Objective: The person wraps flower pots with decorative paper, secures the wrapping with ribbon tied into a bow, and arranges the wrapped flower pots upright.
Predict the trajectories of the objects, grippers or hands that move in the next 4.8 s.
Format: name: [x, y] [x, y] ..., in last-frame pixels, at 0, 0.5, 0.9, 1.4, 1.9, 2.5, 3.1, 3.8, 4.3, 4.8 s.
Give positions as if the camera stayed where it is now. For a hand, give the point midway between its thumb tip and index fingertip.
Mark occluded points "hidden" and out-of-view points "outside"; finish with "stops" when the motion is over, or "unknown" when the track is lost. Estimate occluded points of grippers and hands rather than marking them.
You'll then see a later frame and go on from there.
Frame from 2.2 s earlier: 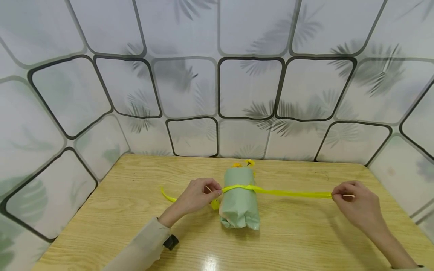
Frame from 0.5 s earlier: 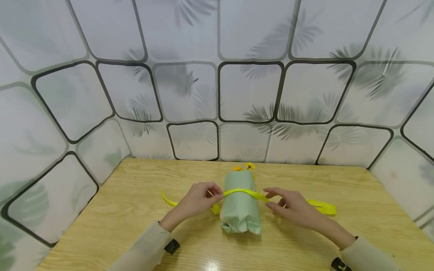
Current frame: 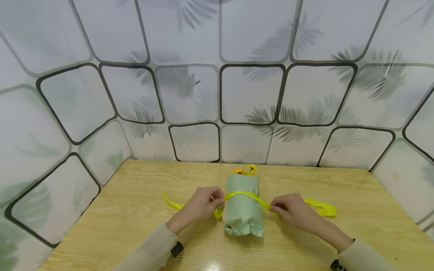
yellow ribbon: [247, 193] [247, 193] [247, 193] [248, 193] [248, 193] [248, 193] [248, 193] [247, 192] [229, 191] [228, 192]
left hand: [223, 201] [223, 199] [219, 193] [220, 187] [221, 184] [221, 187] [220, 186] [220, 188] [222, 186] [226, 187]
right hand: [269, 209] [265, 210] [288, 203] [319, 212] unknown

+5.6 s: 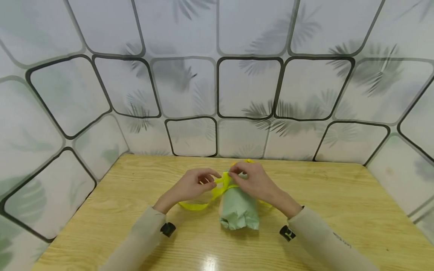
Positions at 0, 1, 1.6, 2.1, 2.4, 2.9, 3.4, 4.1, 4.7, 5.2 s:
yellow ribbon: [226, 184] [226, 189] [228, 182] [229, 186] [232, 185] [234, 188] stops
right hand: [229, 175] [228, 175] [228, 192] [244, 192] [249, 190] [261, 194] [273, 199] [278, 203] [288, 205] [298, 206]

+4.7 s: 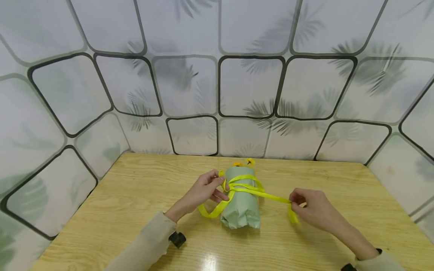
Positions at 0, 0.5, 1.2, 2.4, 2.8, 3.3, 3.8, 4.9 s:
left hand: [222, 181] [223, 182] [224, 182] [223, 181] [223, 181] [223, 177] [228, 177] [237, 181]
right hand: [289, 204] [299, 206] [313, 206] [332, 201] [332, 202] [269, 187] [243, 192] [244, 193]

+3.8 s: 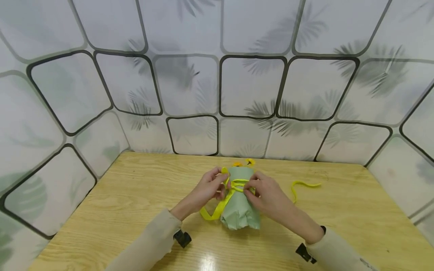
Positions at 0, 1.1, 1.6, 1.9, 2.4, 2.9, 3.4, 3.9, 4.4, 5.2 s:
left hand: [228, 177] [238, 181] [233, 183] [240, 183] [237, 177] [233, 178] [231, 181] [225, 169] [233, 171] [225, 160]
right hand: [243, 192] [245, 194] [244, 181] [245, 183] [243, 185] [247, 174] [259, 175] [262, 187] [267, 185] [260, 166]

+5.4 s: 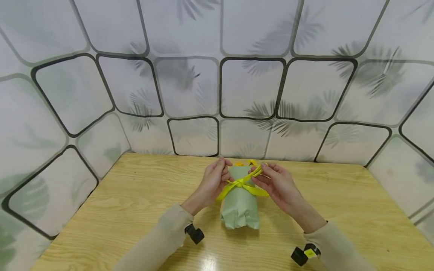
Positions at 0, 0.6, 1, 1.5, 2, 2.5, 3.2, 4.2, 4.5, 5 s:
flower pot wrapped in green paper: [239, 195] [239, 195] [239, 195] [239, 195] [239, 195] [239, 195] [239, 195] [241, 195] [241, 195] [241, 186]
left hand: [227, 160] [228, 162] [226, 161] [229, 170] [228, 170] [220, 184] [218, 195] [229, 200] [229, 201] [231, 191]
right hand: [259, 165] [268, 170] [265, 164] [266, 174] [264, 176] [265, 188] [271, 185] [249, 195] [249, 197] [249, 189]

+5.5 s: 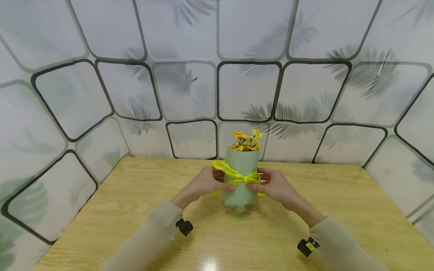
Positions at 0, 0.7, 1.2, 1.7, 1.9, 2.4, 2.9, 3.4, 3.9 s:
yellow ribbon: [243, 179] [240, 188] stops
right hand: [250, 177] [247, 178] [246, 182] [247, 182] [248, 183] [247, 186] [248, 183] [247, 177] [245, 181]

